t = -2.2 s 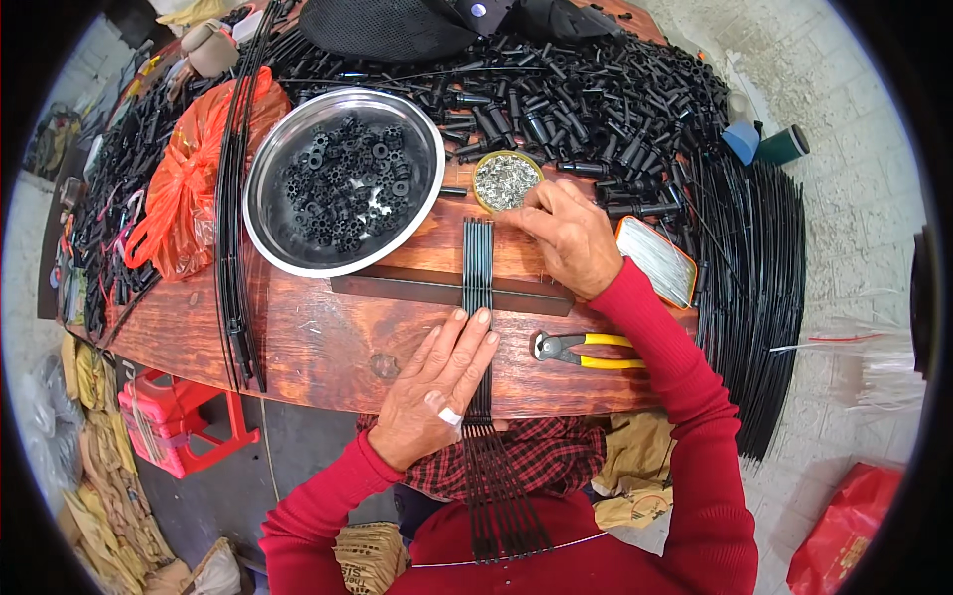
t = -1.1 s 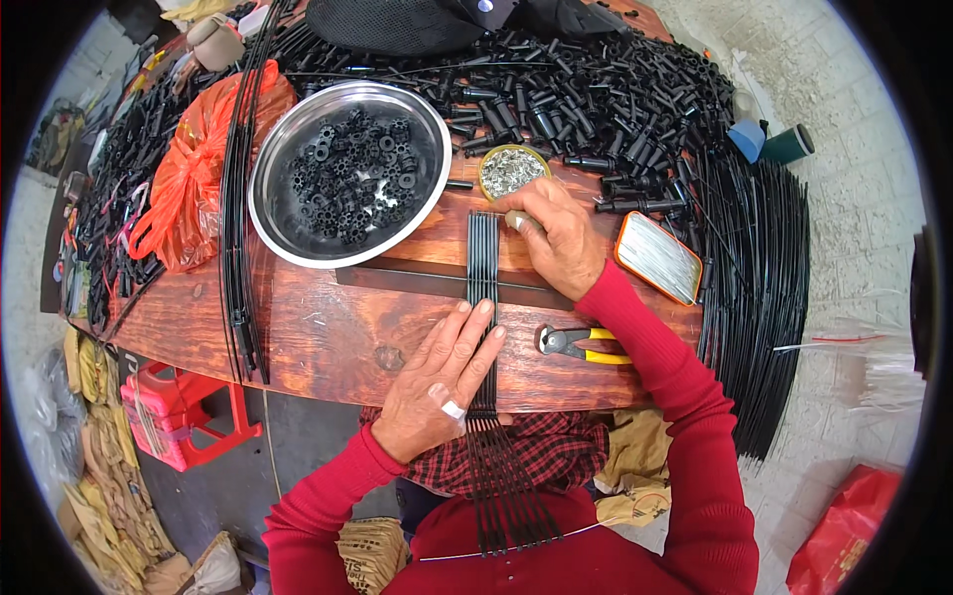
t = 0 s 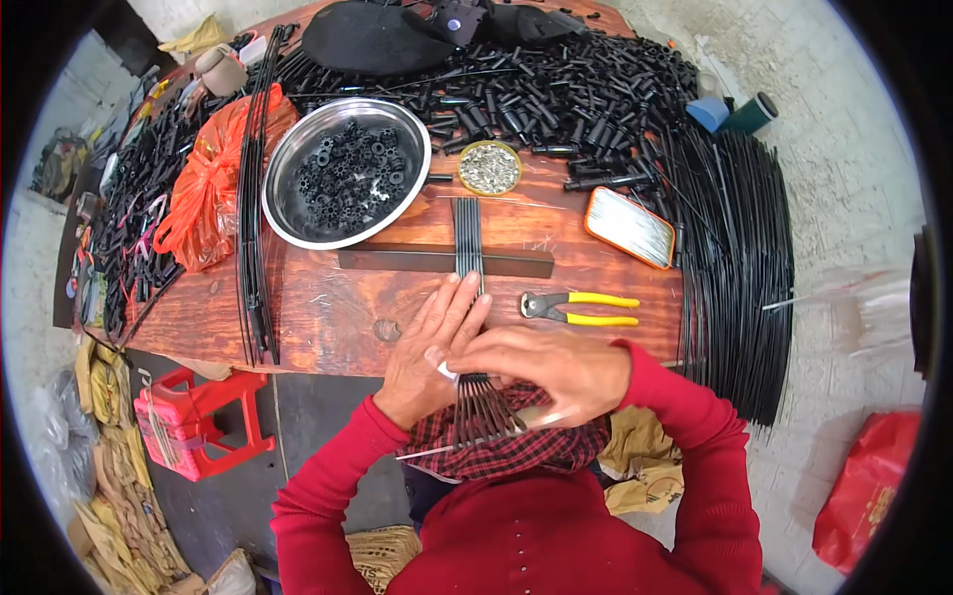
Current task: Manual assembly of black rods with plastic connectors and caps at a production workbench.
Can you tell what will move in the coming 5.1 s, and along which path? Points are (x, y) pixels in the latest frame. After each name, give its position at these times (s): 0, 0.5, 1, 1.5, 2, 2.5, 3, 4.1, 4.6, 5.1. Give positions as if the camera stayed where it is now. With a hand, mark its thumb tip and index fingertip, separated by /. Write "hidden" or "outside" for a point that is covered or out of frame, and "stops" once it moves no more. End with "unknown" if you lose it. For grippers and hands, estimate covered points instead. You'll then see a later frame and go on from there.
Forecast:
bundle of black umbrella ribs: (472, 350) (476, 402) (478, 405) (477, 404) (476, 408) (478, 412) hidden (477, 417) hidden hidden
left hand: (490, 365)/(489, 297) (482, 398)/(493, 342) (484, 401)/(496, 348) (502, 422)/(491, 348) stops
right hand: (515, 413)/(461, 361) (482, 452)/(468, 448) (484, 456)/(464, 445) (632, 223)/(632, 215) (635, 218)/(634, 216) (614, 210)/(607, 193) (541, 242)/(519, 231) (529, 237)/(504, 232) stops

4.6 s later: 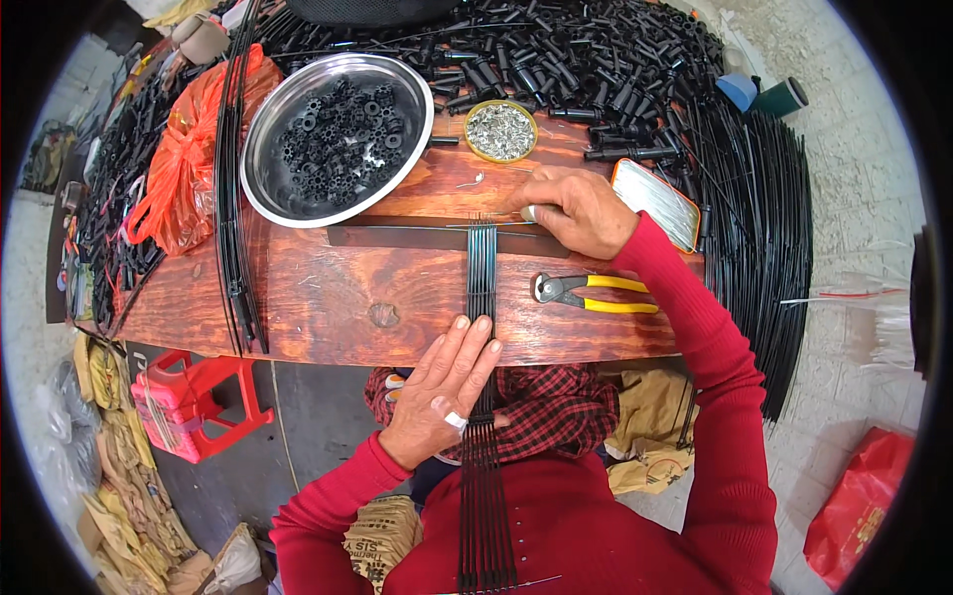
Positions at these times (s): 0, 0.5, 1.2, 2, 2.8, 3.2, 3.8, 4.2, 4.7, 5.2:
bundle of black umbrella ribs: hidden hidden hidden hidden (481, 414) (482, 408) (489, 393) (491, 365) (692, 387) (589, 461)
thin silver wire: (493, 226) (490, 225) (488, 225) (486, 225) (483, 226) (485, 222) (513, 305) (537, 383) (567, 496) (540, 541)
right hand: (535, 212)/(516, 204) (533, 214)/(514, 207) (533, 215)/(514, 209) (532, 214)/(515, 206) (504, 209)/(499, 203) (517, 208)/(514, 197) (499, 460)/(475, 456) (511, 474)/(493, 476) unknown

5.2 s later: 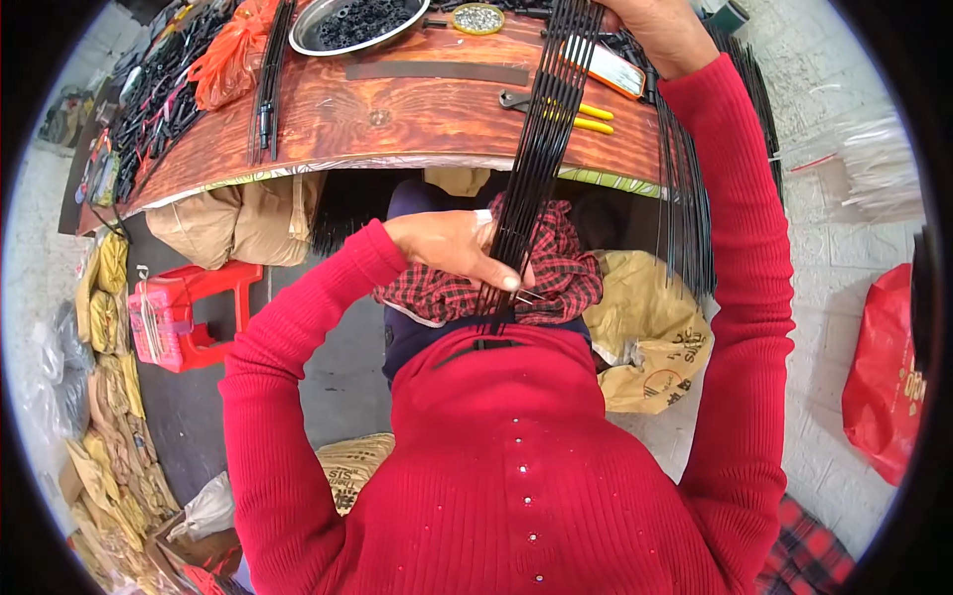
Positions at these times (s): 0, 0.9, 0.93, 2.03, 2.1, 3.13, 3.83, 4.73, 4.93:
bundle of black umbrella ribs: (542, 146) (505, 100) (507, 99) (387, 161) (381, 165) hidden (480, 86) (501, 83) (503, 95)
thin silver wire: (509, 295) (511, 223) (513, 222) hidden hidden hidden (467, 47) (467, 28) (477, 42)
left hand: (517, 289)/(531, 274) (536, 195)/(541, 189) (537, 195)/(541, 191) (445, 243)/(448, 230) (430, 299)/(445, 280) unknown
right hand: outside (583, 125)/(507, 127) (588, 125)/(515, 124) (468, 217)/(490, 236) (461, 180)/(481, 203) outside (551, 75)/(539, 70) outside outside/(491, 15)

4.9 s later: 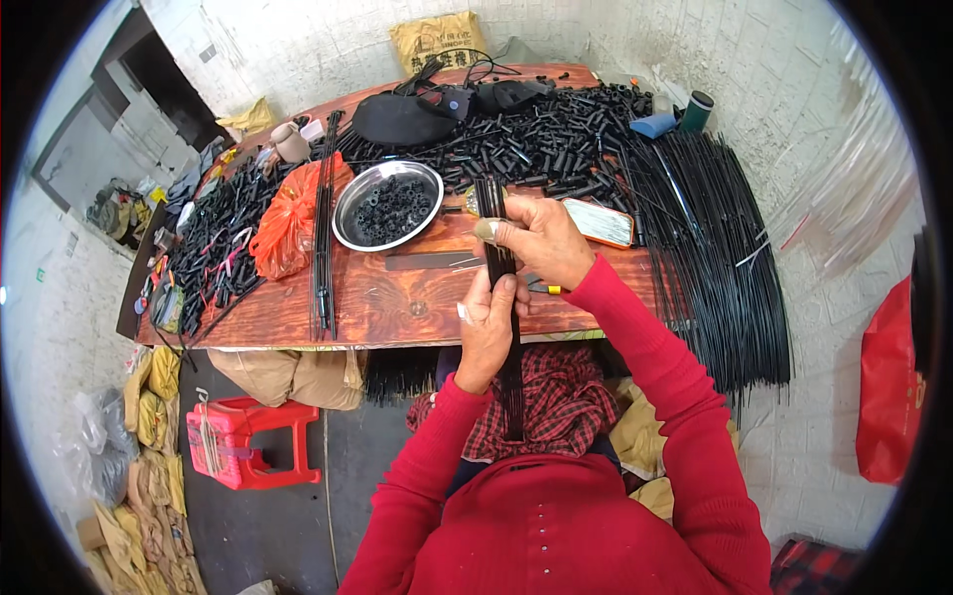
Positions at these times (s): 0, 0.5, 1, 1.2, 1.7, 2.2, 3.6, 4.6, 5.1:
bundle of black umbrella ribs: (505, 305) (513, 300) (520, 423) (531, 465) (531, 472) (533, 474) (529, 460) (536, 422) (546, 405)
thin silver wire: (479, 262) (490, 261) (496, 285) (506, 315) (522, 320) (529, 317) (521, 313) (524, 304) (527, 297)
left hand: (509, 274)/(521, 265) (490, 264)/(528, 266) (505, 295)/(524, 291) (516, 326)/(533, 322) (480, 324)/(506, 305) (501, 321)/(517, 310) (495, 318)/(503, 314) (475, 172)/(467, 171) (475, 161)/(469, 159)
right hand: (483, 227)/(485, 235) (495, 218)/(492, 228) (617, 477)/(578, 459) (604, 394)/(586, 377) (523, 359)/(511, 365) (517, 359)/(503, 350) (513, 348)/(505, 348) (522, 328)/(520, 334) (525, 318)/(520, 325)

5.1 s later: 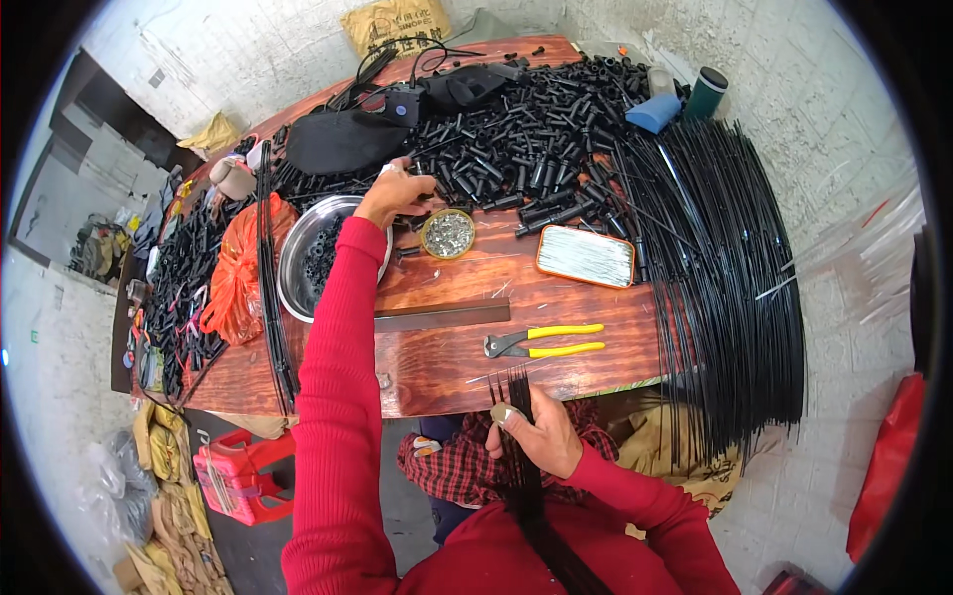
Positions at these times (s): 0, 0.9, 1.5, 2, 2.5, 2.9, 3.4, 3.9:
bundle of black umbrella ribs: (526, 503) (534, 504) (534, 499) (537, 528) (517, 569) stops
thin silver wire: (503, 375) (506, 382) (504, 379) (519, 398) (487, 425) (485, 434) (486, 432) (488, 427)
short black plastic cap: hidden hidden hidden (474, 313) (452, 409) (448, 422) (457, 419) (453, 412)
long black plastic runner sleeve: hidden hidden hidden (425, 311) (398, 405) (406, 415) (406, 423) (406, 413)
left hand: (432, 183)/(427, 176) (456, 194)/(439, 189) (497, 215)/(490, 191) (467, 313)/(475, 296) (441, 417)/(456, 388) (444, 421)/(450, 416) (447, 428)/(463, 402) (441, 419)/(457, 403)
right hand: (500, 408)/(497, 405) (504, 416)/(503, 415) (502, 414)/(500, 411) (514, 434)/(511, 431) (493, 465)/(494, 461) (489, 473)/(490, 468) stops

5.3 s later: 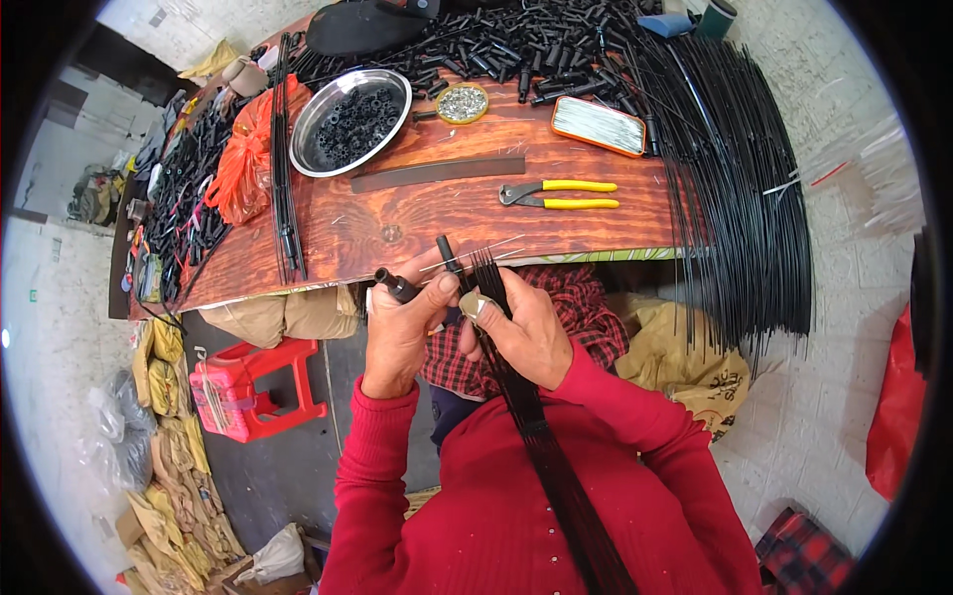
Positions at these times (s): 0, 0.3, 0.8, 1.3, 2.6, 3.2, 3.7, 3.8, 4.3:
thin silver wire: (476, 253) (470, 256) (454, 265) (445, 265) (439, 274) (437, 282) (457, 263) (461, 261) hidden
short black plastic cap: (448, 254) (440, 255) (435, 265) (425, 260) (424, 269) (422, 276) (451, 255) (455, 253) (435, 269)
long black plastic runner sleeve: (396, 284) (389, 287) (385, 300) (375, 303) (375, 299) (372, 294) (400, 278) (395, 280) (378, 240)
left hand: (450, 279)/(449, 248) (443, 278)/(440, 247) (434, 286)/(438, 255) (426, 282)/(422, 249) (418, 294)/(421, 262) (415, 304)/(420, 279) (446, 277)/(448, 250) (442, 272)/(444, 253) (357, 228)/(391, 219)
right hand: (471, 298)/(463, 294) (468, 303)/(460, 296) (456, 304)/(449, 314) (463, 295)/(443, 294) (466, 291)/(443, 327) (460, 303)/(440, 331) (484, 283)/(454, 276) (490, 284)/(459, 273) (471, 298)/(441, 282)

